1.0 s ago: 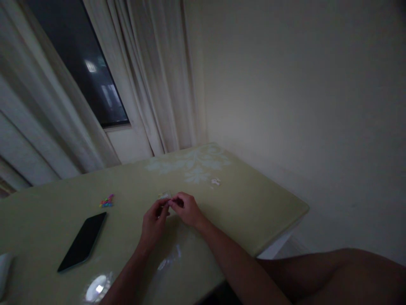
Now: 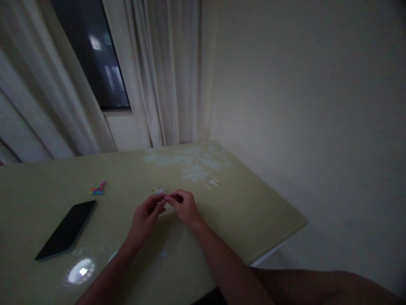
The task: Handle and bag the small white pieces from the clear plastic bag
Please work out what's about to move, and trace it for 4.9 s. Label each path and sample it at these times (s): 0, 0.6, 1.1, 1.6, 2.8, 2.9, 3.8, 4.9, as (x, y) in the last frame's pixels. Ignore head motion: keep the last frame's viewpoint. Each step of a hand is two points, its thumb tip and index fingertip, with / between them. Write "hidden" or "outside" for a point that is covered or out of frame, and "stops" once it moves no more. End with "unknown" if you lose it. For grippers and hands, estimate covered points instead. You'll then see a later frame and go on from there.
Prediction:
small pink clip: (165, 197) (164, 198) (171, 192) (177, 190) (170, 200) (170, 199) hidden hidden
small clear plastic box of clips: (159, 192) (159, 192) (160, 194) (167, 203) (167, 210) (167, 210) (168, 212) (174, 210)
left hand: (166, 200)/(167, 196) (160, 200)/(163, 197) (155, 208)/(159, 202) (164, 211)/(165, 214) (169, 214)/(168, 196) (169, 214)/(170, 196) (170, 215)/(172, 197) (169, 215)/(168, 199)
right hand: (165, 197)/(165, 199) (167, 195)/(166, 198) (172, 191)/(170, 195) (177, 188)/(175, 191) (169, 200)/(169, 199) (169, 201)/(168, 200) (172, 200)/(169, 202) (198, 188)/(203, 176)

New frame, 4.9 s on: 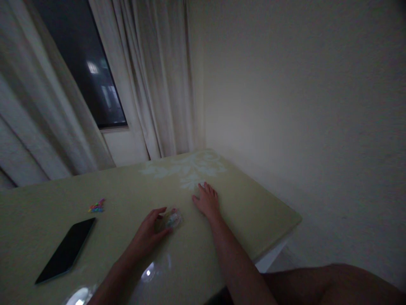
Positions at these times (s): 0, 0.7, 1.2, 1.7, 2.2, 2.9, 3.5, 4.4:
small clear plastic box of clips: (173, 220) (170, 219) (164, 222) (164, 222) (163, 221) (164, 219) (166, 220) (167, 222)
clear plastic lid with white label: (204, 186) (180, 205) (172, 210) (169, 209) (167, 209) (166, 209) (167, 210) (168, 211)
right hand: (196, 196)/(200, 183) (177, 213)/(176, 202) (167, 221)/(167, 214) (167, 226)/(165, 214) (167, 224)/(164, 216) (169, 222)/(166, 218) (169, 214)/(167, 213) (169, 210)/(169, 210)

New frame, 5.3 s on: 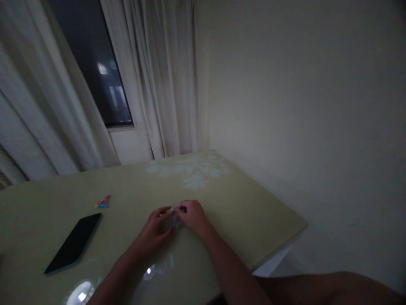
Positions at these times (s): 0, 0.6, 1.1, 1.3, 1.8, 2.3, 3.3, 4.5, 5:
small clear plastic box of clips: (174, 219) (180, 210) (203, 196) (211, 191) stops
clear plastic lid with white label: (174, 209) (180, 200) (203, 190) (211, 187) stops
left hand: (172, 226)/(176, 212) (169, 222)/(170, 205) (174, 226)/(177, 213) (178, 234)/(182, 220) (174, 237)/(182, 230) stops
right hand: (176, 209)/(176, 212) (174, 214)/(178, 203) (202, 194)/(202, 183) (173, 209)/(173, 195) (155, 241)/(155, 222) stops

